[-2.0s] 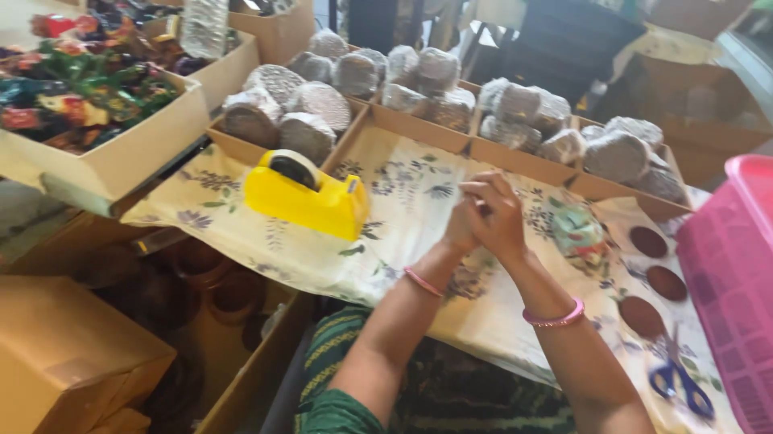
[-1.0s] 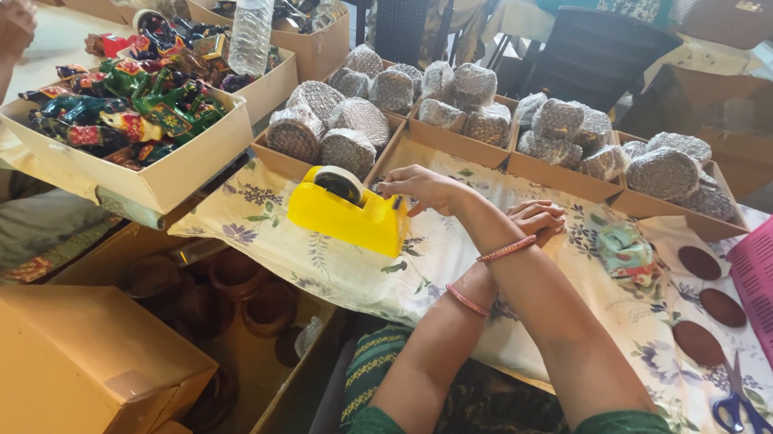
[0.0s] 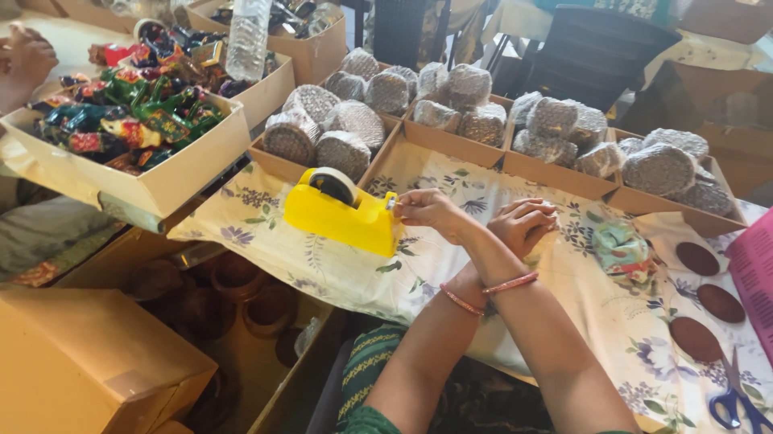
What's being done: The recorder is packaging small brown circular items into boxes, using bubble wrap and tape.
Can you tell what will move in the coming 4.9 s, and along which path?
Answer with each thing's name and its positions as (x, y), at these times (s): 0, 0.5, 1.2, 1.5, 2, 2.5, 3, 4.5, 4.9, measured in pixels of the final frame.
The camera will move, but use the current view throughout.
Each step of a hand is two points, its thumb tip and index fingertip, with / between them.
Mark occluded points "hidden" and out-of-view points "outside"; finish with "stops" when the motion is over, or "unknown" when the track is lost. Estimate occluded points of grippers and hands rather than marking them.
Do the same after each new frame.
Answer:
bubble-wrapped round item: (546, 217) (511, 211) (547, 223) (542, 225) (546, 224) (547, 223) (549, 236) (524, 240) (527, 243)
strip of clear tape: (394, 204) (490, 198) (552, 214) hidden hidden hidden hidden hidden hidden
left hand: (555, 228)/(551, 221) (547, 237)/(546, 225) (546, 239)/(553, 194) (549, 239)/(567, 216) (553, 244)/(569, 221) (558, 234)/(563, 219) (559, 247)/(552, 205) (517, 201)/(516, 203) (523, 201)/(514, 215)
right hand: (401, 209)/(397, 209) (495, 204)/(490, 204) (564, 218)/(584, 193) (556, 229)/(575, 206) (556, 229)/(575, 205) (550, 234)/(579, 219) (532, 264)/(563, 209) (544, 242)/(545, 226) (551, 241)/(538, 231)

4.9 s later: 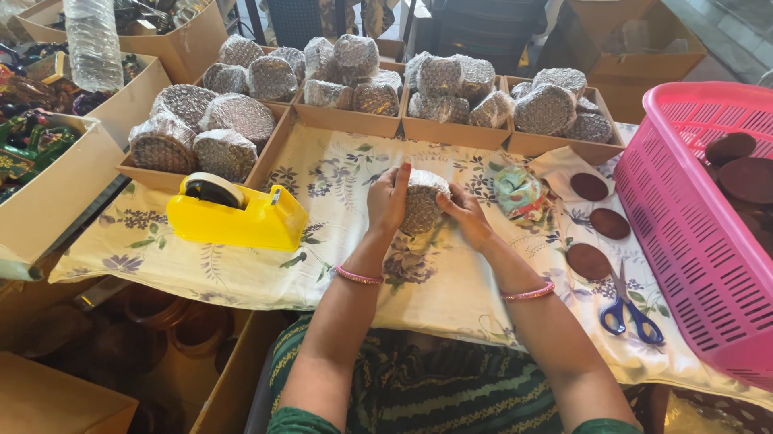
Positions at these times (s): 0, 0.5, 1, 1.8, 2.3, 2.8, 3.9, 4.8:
bubble-wrapped round item: (422, 201) (432, 191) (445, 185) (196, 91) (177, 87) stops
light green patterned cloth: (521, 193) (521, 193) (521, 193) (521, 193) (521, 193) (521, 193) (521, 193) (516, 175)
left hand: (406, 163)/(407, 177) (408, 164)/(409, 156) (435, 167)/(414, 143) (174, 62)/(146, 72) (156, 85)/(105, 60) (162, 292)/(153, 301) (153, 326)/(94, 338) (298, 211)/(284, 210)
right hand: (439, 195)/(433, 187) (452, 187)/(445, 186) (483, 185)/(453, 183) (448, 228)/(437, 224) (445, 228)/(437, 222) (432, 225)/(424, 218) (432, 222)/(426, 216) (498, 183)/(520, 154)

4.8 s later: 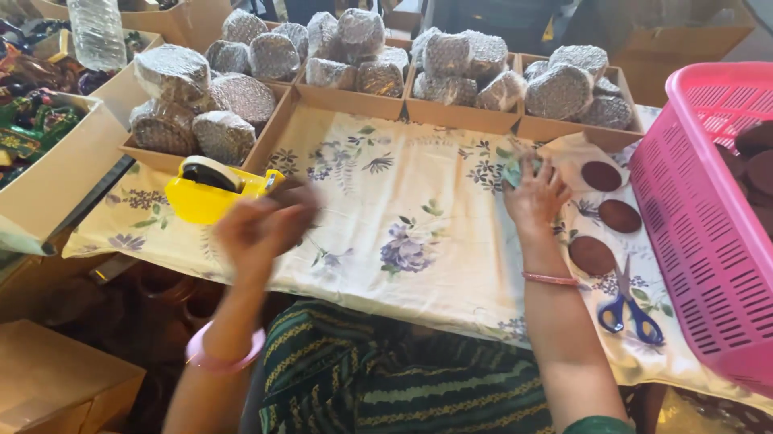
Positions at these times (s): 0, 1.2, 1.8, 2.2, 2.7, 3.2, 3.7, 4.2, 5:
small brown clay bowl: (290, 207) (455, 164) (438, 173) (462, 164) (420, 142) (447, 152) (437, 146) (434, 137) (439, 167)
light green patterned cloth: (522, 172) (466, 142) (439, 157) (477, 152) (425, 167) (466, 151) (424, 157) (430, 156) (444, 153)
left hand: (285, 212)/(271, 210) (451, 139)/(463, 139) (426, 150)/(443, 142) (463, 157)/(465, 162) (395, 134)/(417, 134) (430, 133)/(443, 129) (404, 127)/(435, 125) (416, 128)/(435, 121) (435, 141)/(450, 140)
right hand: (502, 180)/(526, 151) (462, 143)/(466, 132) (433, 167)/(430, 146) (479, 143)/(481, 138) (427, 177)/(417, 161) (453, 152)/(465, 125) (412, 178)/(433, 131) (428, 168)/(450, 127) (433, 166)/(435, 148)

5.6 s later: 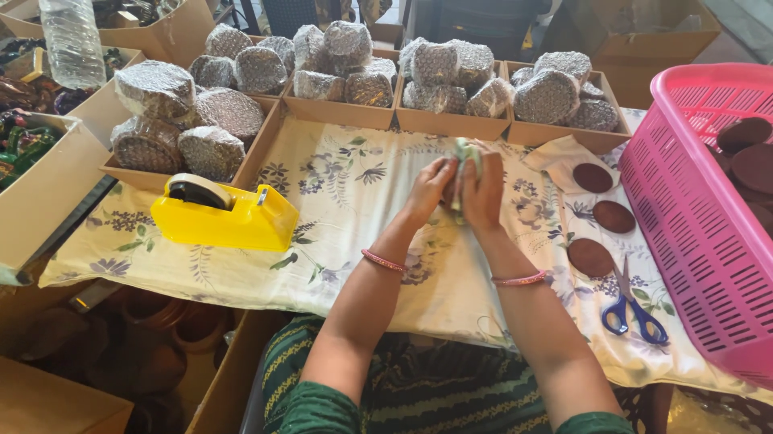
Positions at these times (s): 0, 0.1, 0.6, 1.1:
small brown clay bowl: (452, 181) (446, 176) (445, 176) (450, 155)
light green patterned cloth: (466, 169) (440, 167) (458, 160) (430, 154)
left hand: (455, 166)/(462, 172) (441, 164)/(453, 159) (436, 158)/(450, 150) (408, 152)/(433, 144)
right hand: (475, 157)/(472, 153) (447, 169)/(450, 147) (452, 165)/(468, 134) (419, 184)/(415, 154)

